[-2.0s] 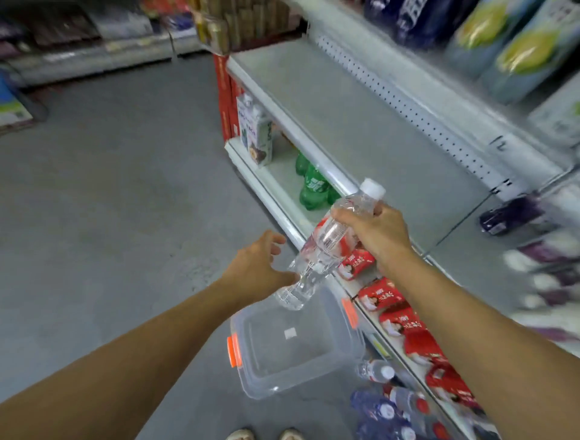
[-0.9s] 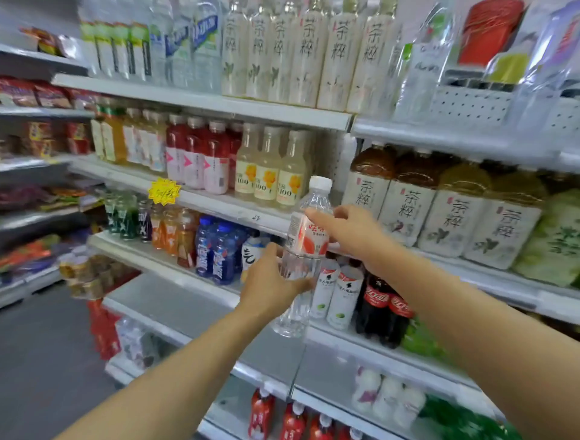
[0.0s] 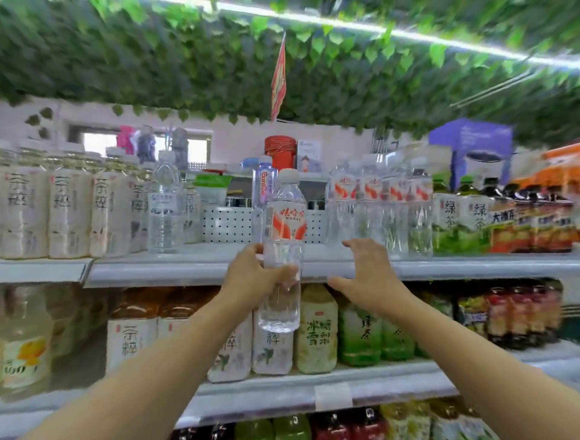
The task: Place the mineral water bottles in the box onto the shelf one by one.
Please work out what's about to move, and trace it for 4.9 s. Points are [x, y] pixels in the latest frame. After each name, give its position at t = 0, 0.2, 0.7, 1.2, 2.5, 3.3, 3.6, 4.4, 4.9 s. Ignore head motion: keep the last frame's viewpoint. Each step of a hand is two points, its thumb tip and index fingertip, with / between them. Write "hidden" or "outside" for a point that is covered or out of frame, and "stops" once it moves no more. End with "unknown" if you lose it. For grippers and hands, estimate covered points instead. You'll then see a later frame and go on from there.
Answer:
clear Wahaha water bottle with red-white label: [284, 251] [304, 214] [313, 192] [313, 206] [327, 207] stops
left hand: [299, 268]/[278, 251] [318, 227]/[296, 218] [324, 203]/[311, 200] [324, 217]/[305, 208] [331, 241]/[322, 225] [326, 243]/[322, 227] [320, 242]/[313, 226] [280, 235]/[255, 217] [272, 235]/[243, 214]
right hand: [326, 274]/[341, 237] [334, 265]/[346, 230] [343, 269]/[351, 235] [337, 274]/[347, 241] [335, 272]/[346, 238] [334, 271]/[347, 239] [334, 273]/[346, 240] [300, 271]/[313, 235] [284, 265]/[298, 234]

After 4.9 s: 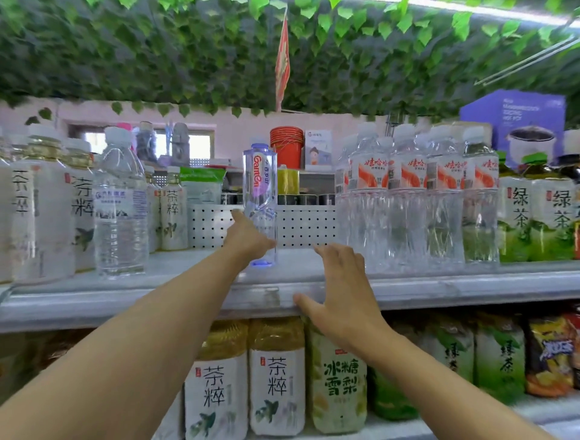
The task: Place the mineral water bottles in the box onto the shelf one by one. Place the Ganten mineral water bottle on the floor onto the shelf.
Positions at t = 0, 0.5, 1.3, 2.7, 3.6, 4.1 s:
blue-tinted Ganten water bottle: [260, 203] [212, 199] [206, 196] stops
left hand: [275, 240]/[237, 212] [227, 242]/[186, 206] [261, 285]/[243, 238] outside outside outside
right hand: [291, 287]/[310, 239] [246, 289]/[270, 238] [266, 325]/[295, 267] outside outside outside

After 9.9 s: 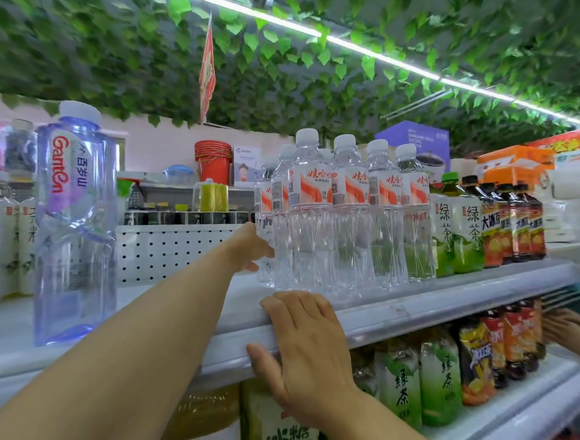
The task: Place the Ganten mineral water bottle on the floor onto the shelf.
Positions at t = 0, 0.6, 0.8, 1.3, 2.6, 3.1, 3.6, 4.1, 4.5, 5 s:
left hand: [277, 252]/[273, 235] [275, 250]/[271, 233] [274, 251]/[276, 235] [266, 260]/[257, 239] unknown

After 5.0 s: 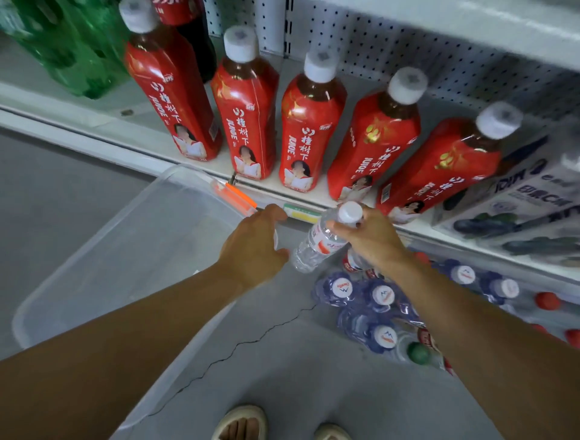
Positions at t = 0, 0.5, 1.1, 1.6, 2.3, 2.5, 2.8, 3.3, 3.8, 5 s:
left hand: [290, 248]/[284, 212] [472, 167]/[387, 7] unknown

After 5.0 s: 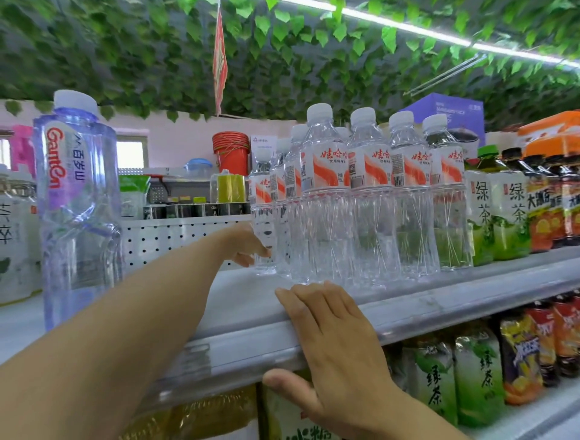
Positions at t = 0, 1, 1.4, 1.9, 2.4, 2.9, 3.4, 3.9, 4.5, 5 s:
blue-tinted Ganten water bottle: [80, 213] [80, 213] [80, 213] [80, 213] [93, 214] [177, 211] [268, 205] [267, 205] [274, 209] [273, 205]
left hand: [271, 255]/[261, 242] [276, 252]/[273, 243] [269, 254]/[256, 238] [212, 242]/[189, 208] [107, 283]/[61, 235] [206, 279]/[165, 240] [307, 265]/[247, 226] [299, 260]/[274, 249] [306, 260]/[281, 247] [303, 265]/[270, 241]
right hand: [260, 355]/[278, 297] [261, 358]/[279, 299] [259, 362]/[278, 303] [256, 367]/[278, 297] [213, 369]/[244, 282] [265, 344]/[295, 271] [294, 348]/[316, 276] [289, 347]/[317, 271] [298, 351]/[319, 276] [298, 348]/[318, 278]

